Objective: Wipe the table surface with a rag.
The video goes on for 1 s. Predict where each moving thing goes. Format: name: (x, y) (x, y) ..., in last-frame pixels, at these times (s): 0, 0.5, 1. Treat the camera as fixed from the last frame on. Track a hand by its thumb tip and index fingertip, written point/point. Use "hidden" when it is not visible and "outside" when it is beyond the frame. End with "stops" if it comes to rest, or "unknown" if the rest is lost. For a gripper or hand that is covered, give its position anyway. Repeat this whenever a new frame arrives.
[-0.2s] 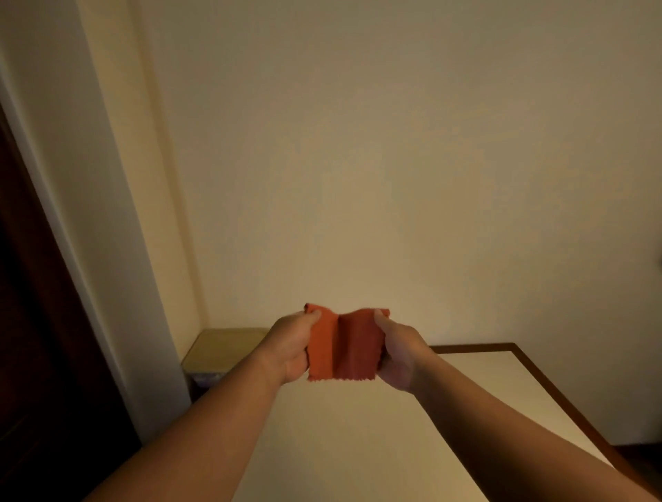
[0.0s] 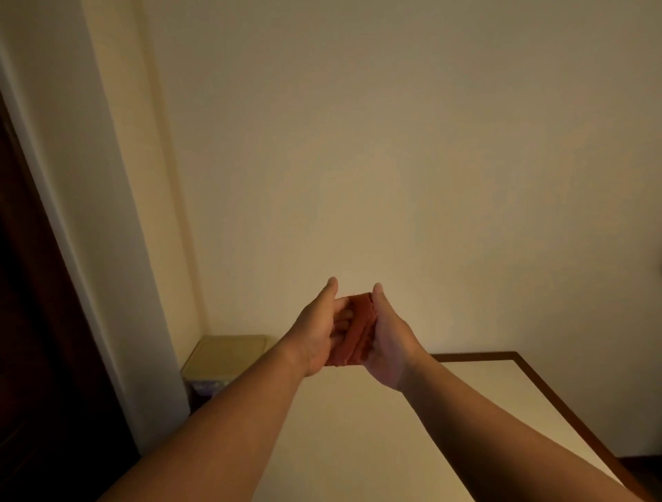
orange rag: (354, 330) (366, 345) (339, 314)
left hand: (337, 282)/(365, 304) (338, 337)/(341, 341) (327, 330)/(332, 311)
right hand: (371, 291)/(339, 311) (374, 327)/(372, 336) (388, 362)/(367, 375)

